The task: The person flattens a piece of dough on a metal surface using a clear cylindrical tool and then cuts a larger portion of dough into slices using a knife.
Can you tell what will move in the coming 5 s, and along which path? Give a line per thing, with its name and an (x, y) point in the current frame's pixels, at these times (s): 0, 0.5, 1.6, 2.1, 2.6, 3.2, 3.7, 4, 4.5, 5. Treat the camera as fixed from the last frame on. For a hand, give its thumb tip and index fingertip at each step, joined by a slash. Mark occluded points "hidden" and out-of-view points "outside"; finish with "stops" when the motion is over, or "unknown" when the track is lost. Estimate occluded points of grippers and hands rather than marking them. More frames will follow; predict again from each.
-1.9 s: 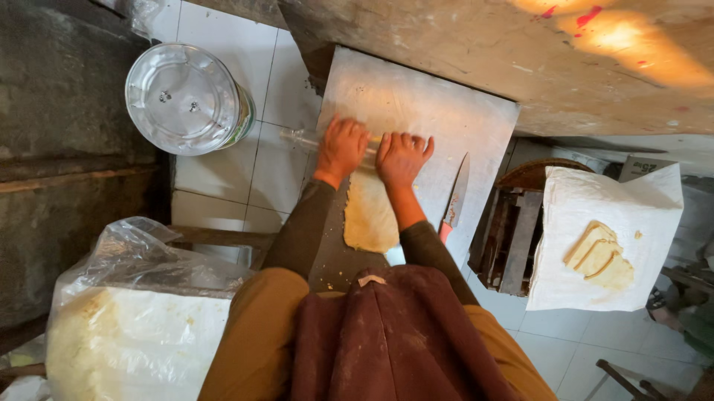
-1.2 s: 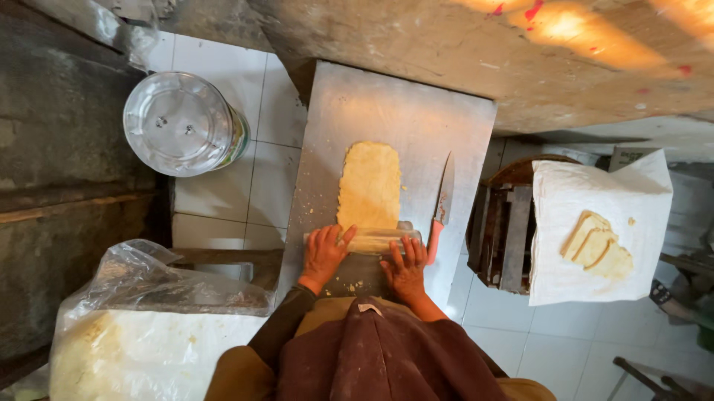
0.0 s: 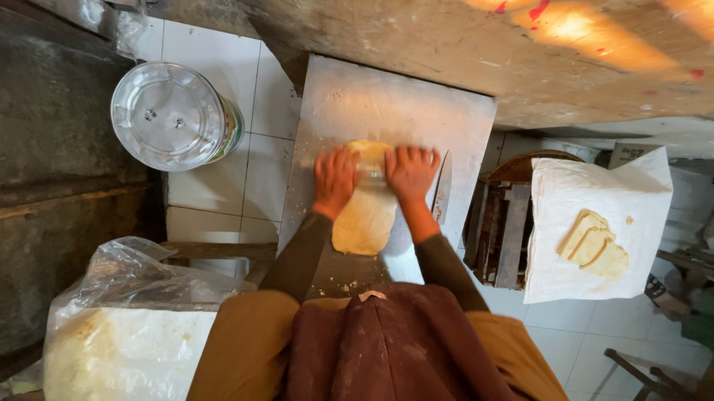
clear glass bottle: (368, 170) (360, 187) (355, 200) (350, 237) (349, 255) (366, 262) (451, 167) (438, 169) stops
knife with red handle: (442, 195) (442, 195) (442, 195) (442, 195) (442, 195) (442, 195) (442, 195) (442, 195) (444, 209) (463, 217)
left hand: (362, 169)/(356, 154) (347, 194)/(340, 171) (335, 178)/(328, 166) (332, 239)/(327, 219) (330, 252)/(326, 233) (342, 281)/(323, 269) (343, 263)/(331, 235) (343, 224)/(322, 199) (354, 204)/(335, 184) (400, 220)/(401, 194)
right hand: (389, 152)/(399, 153) (374, 187)/(388, 168) (387, 163)/(401, 140) (368, 244)/(382, 218) (374, 250)/(388, 233) (379, 269)/(397, 248) (418, 174)/(463, 161) (412, 185)/(456, 164) (444, 233)/(451, 221) (461, 253)/(466, 246)

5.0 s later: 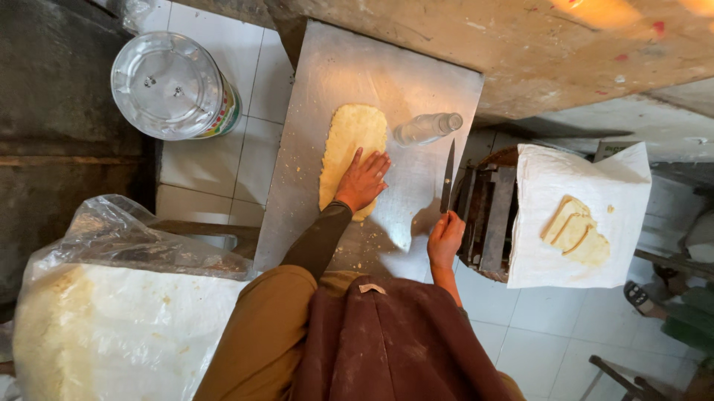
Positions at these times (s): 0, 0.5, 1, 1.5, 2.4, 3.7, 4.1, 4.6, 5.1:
knife with red handle: (447, 192) (393, 182) (369, 173) (373, 173) (476, 178) (424, 182) stops
small flattened piece of dough: (351, 154) (351, 154) (351, 154) (351, 154) (356, 166) (350, 196) (352, 190) stops
left hand: (386, 187)/(388, 161) (349, 203)/(311, 180) (352, 204)/(321, 179) (371, 210)/(363, 183) (348, 183)/(346, 169) (340, 227)/(345, 223) (336, 215)/(342, 211) (327, 209)/(309, 188) (339, 186)/(321, 180)
right hand: (443, 220)/(448, 213) (399, 195)/(398, 190) (398, 175)/(362, 166) (404, 174)/(368, 167) (468, 205)/(479, 174) (391, 190)/(377, 187) (376, 194)/(384, 180) (374, 191)/(384, 187) (361, 185)/(380, 183)

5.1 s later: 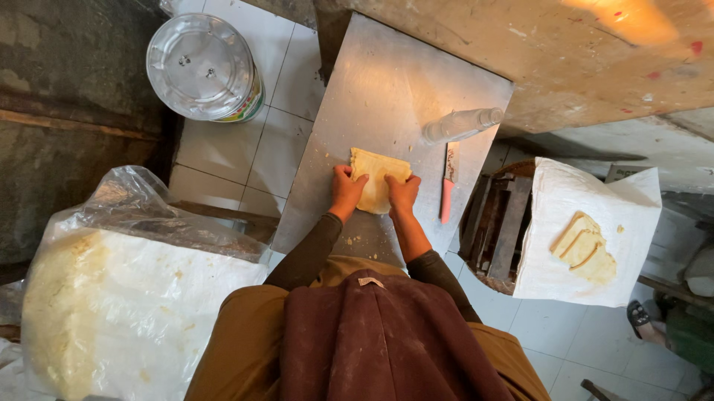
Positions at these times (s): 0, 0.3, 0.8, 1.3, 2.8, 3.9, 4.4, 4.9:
small flattened piece of dough: (378, 179) (381, 181) (389, 231) (535, 243) hidden hidden hidden hidden
clear plastic sheet: (139, 290) (139, 290) (139, 290) (139, 290) (139, 290) (139, 290) (165, 302) (60, 288)
left hand: (365, 175)/(347, 168) (373, 172)/(360, 161) (378, 215)/(381, 210) (369, 198)/(369, 189) (253, 323)/(232, 325) (174, 383)/(168, 382) outside outside
right hand: (387, 176)/(405, 177) (388, 174)/(392, 171) (418, 225)/(407, 212) (556, 248)/(582, 243) (474, 251)/(486, 246) (240, 348)/(219, 334) (217, 329)/(206, 310) outside

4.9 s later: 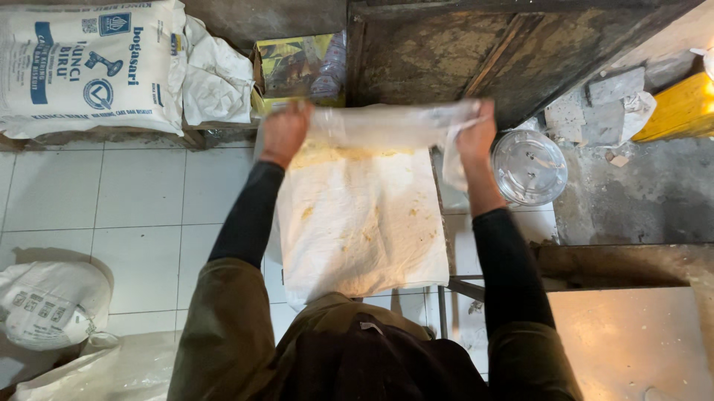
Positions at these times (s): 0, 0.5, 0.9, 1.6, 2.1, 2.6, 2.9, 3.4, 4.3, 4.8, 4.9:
knife with red handle: outside outside outside outside outside outside outside outside outside outside (635, 347)
clear plastic sheet: (377, 128) (333, 116) (249, 230) (257, 230) (262, 237) (262, 287) (267, 271) (259, 253) (254, 249) stops
left hand: (300, 112)/(302, 103) (213, 193)/(212, 187) (294, 328)/(299, 315) (303, 264)/(302, 254) (299, 263)/(297, 264) (295, 291)/(292, 302) (305, 252)/(296, 262) (350, 226)/(309, 210) (352, 227)/(309, 209) (362, 242)/(316, 238) (365, 237)/(321, 231)
right hand: (470, 108)/(471, 103) (394, 158)/(389, 148) (343, 275)/(348, 273) (365, 262)/(367, 244) (435, 228)/(450, 226) (430, 236)/(450, 237) (434, 207)/(447, 209) (409, 114)/(414, 108) (431, 146)/(436, 141) (632, 323)/(650, 329) (641, 347)/(666, 360)

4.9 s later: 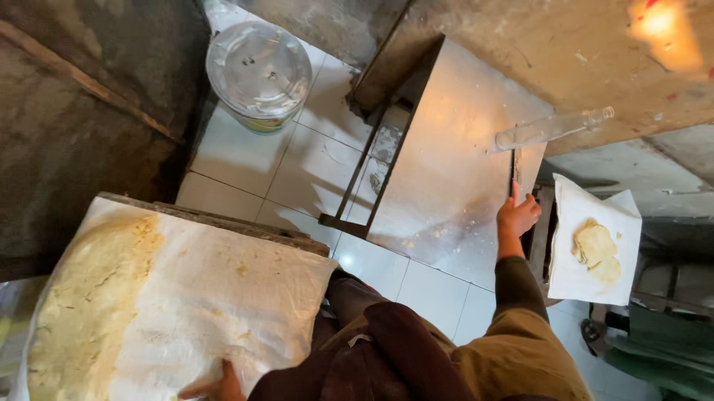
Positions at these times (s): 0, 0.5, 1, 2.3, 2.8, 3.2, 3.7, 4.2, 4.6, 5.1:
knife with red handle: (514, 182) (524, 296) (285, 263) (42, 214) (30, 226) (41, 223) (84, 219) (121, 220) (145, 226) (173, 264)
left hand: (218, 333)/(166, 380) (194, 306)/(160, 345) (191, 318)/(150, 378) (187, 316)/(152, 373) (188, 315)/(154, 372) (187, 316)/(155, 372) (199, 317)/(161, 367) (190, 316)/(159, 370) (191, 316)/(153, 370) (181, 316)/(148, 372)
right hand: (513, 195)/(535, 191) (506, 271)/(524, 266) (342, 261)/(345, 256) (158, 181)/(168, 180) (175, 187)/(185, 188) (170, 200)/(174, 191) (185, 198)/(188, 190) (201, 208)/(206, 197) (209, 215)/(214, 203) (256, 235)/(259, 223)

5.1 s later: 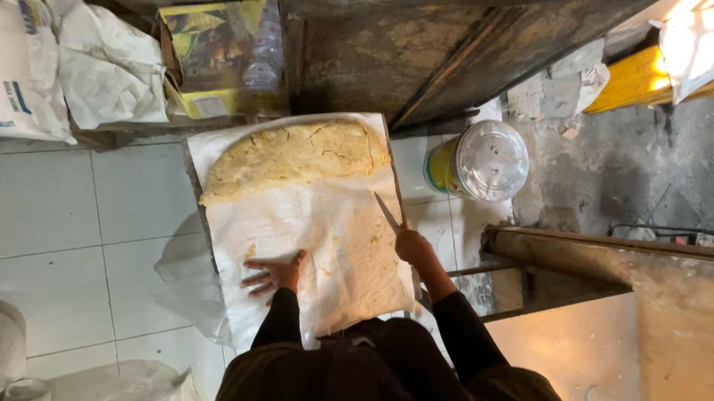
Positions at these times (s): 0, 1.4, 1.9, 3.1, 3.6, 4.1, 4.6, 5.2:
knife with red handle: (394, 223) (359, 137) (364, 155) (365, 190) (368, 193) (367, 206) (380, 245) (356, 168)
right hand: (400, 234)/(404, 227) (367, 159)/(370, 164) (370, 167)/(372, 168) (362, 202)/(368, 196) (365, 196)/(371, 191) (367, 219)/(375, 210) (385, 257)/(391, 254) (361, 187)/(368, 177)

